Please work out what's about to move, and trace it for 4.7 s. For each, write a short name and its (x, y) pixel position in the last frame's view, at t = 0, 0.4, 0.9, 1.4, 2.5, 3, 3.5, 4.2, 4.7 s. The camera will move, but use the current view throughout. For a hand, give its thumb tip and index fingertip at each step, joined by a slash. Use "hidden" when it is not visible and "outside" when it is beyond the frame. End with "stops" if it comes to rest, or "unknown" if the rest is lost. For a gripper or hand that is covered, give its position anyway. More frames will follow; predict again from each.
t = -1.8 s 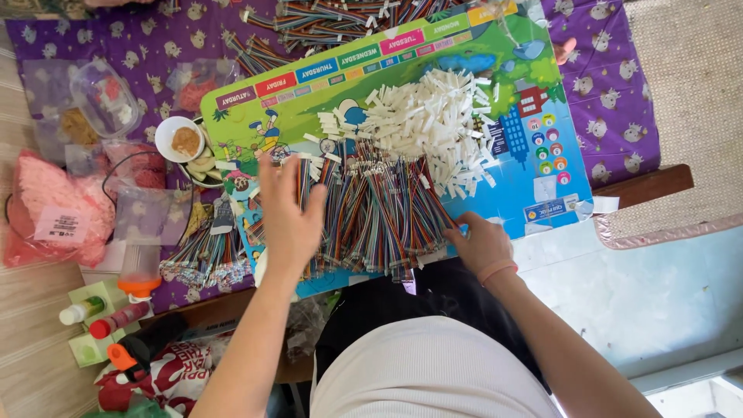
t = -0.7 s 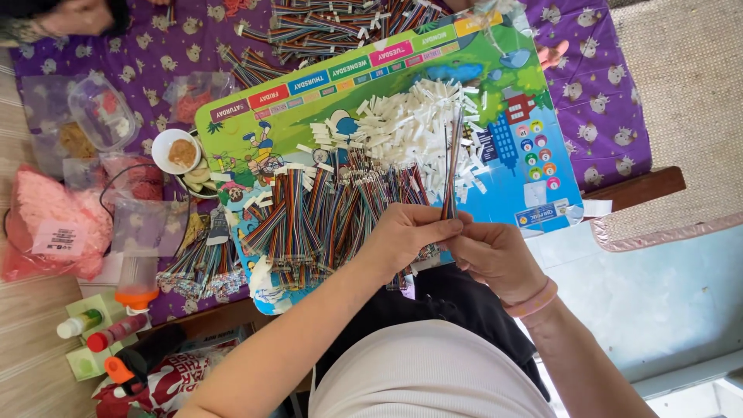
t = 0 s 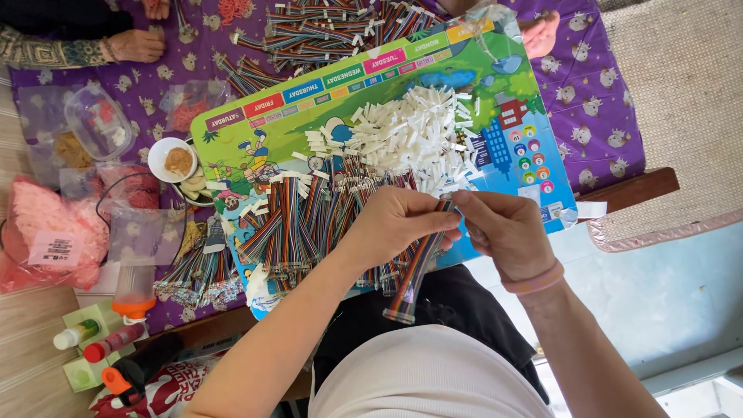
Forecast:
multicolored ribbon cable: (419, 262) (410, 270) (407, 270) (401, 267) (397, 262) (387, 268) (385, 271) (380, 275) (379, 273)
small white plastic connector: hidden hidden hidden hidden hidden (439, 222) (444, 242) (440, 247) (446, 254)
left hand: (456, 220)/(459, 222) (448, 234)/(450, 234) (444, 237)/(445, 238) (441, 229)/(448, 233) (431, 226)/(438, 238) (425, 239)/(429, 247) (433, 254)/(439, 257) (433, 269)/(437, 274) (430, 269)/(431, 278)
right hand: (459, 196)/(456, 218) (443, 196)/(451, 226) (445, 194)/(455, 232) (448, 191)/(453, 231) (474, 203)/(446, 197) (457, 223)/(442, 206) (443, 245)/(431, 234) (446, 253)/(432, 242) (458, 260)/(443, 243)

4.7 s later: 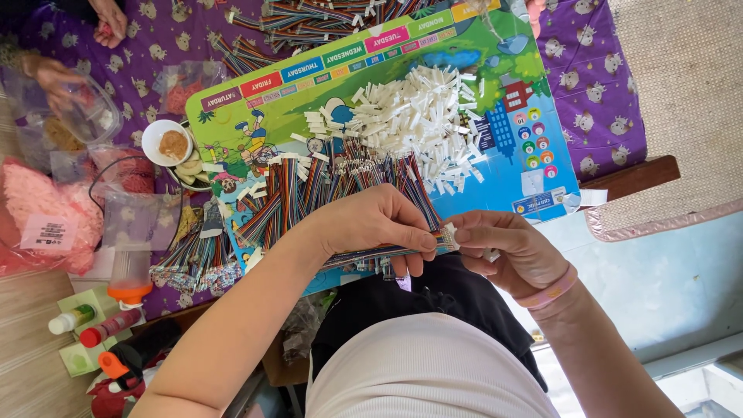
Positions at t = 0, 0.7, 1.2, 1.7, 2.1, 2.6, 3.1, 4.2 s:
multicolored ribbon cable: (381, 252) (376, 252) (379, 251) (378, 252) (389, 237) (389, 234) (267, 218) hidden
multicolored ribbon cable: hidden hidden hidden hidden hidden hidden (422, 203) (447, 150)
small white plastic connector: (449, 233) (444, 237) (443, 235) (433, 241) (439, 228) (429, 220) (266, 175) hidden
left hand: (434, 247)/(435, 256) (428, 249)/(428, 258) (428, 249)/(430, 264) (416, 251)/(421, 268) (426, 236)/(426, 259) (420, 231)/(418, 254) (266, 185)/(250, 171) (460, 211)/(471, 216)
right hand: (462, 240)/(446, 223) (452, 246)/(439, 233) (444, 243)/(442, 237) (435, 252)/(435, 244) (438, 235)/(435, 230) (428, 227)/(426, 223) (428, 233)/(444, 230) (455, 229)/(455, 242)

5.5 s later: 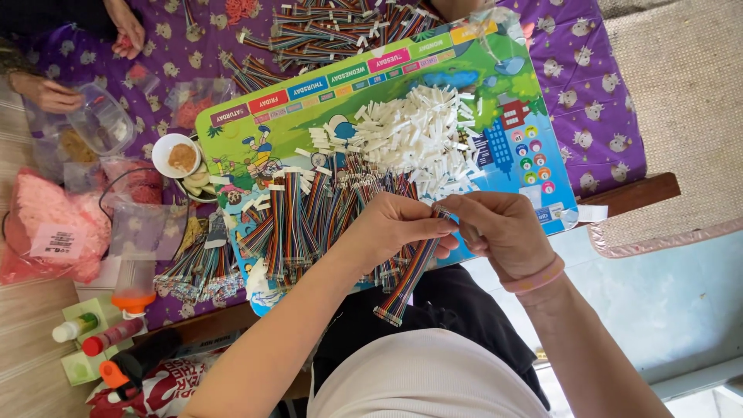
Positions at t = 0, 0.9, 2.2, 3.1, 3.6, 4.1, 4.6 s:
multicolored ribbon cable: (416, 265) (407, 263) (393, 268) (386, 257) (380, 257) (378, 251) (378, 247)
left hand: (446, 228)/(452, 227) (443, 227)/(449, 226) (441, 253)/(449, 250) (435, 246)/(441, 247) (435, 254)/(437, 256) (433, 250)/(435, 252) (432, 246)/(435, 251)
right hand: (447, 198)/(448, 222) (454, 193)/(446, 219) (449, 220)/(433, 212) (445, 242)/(437, 217) (455, 246)/(441, 230) stops

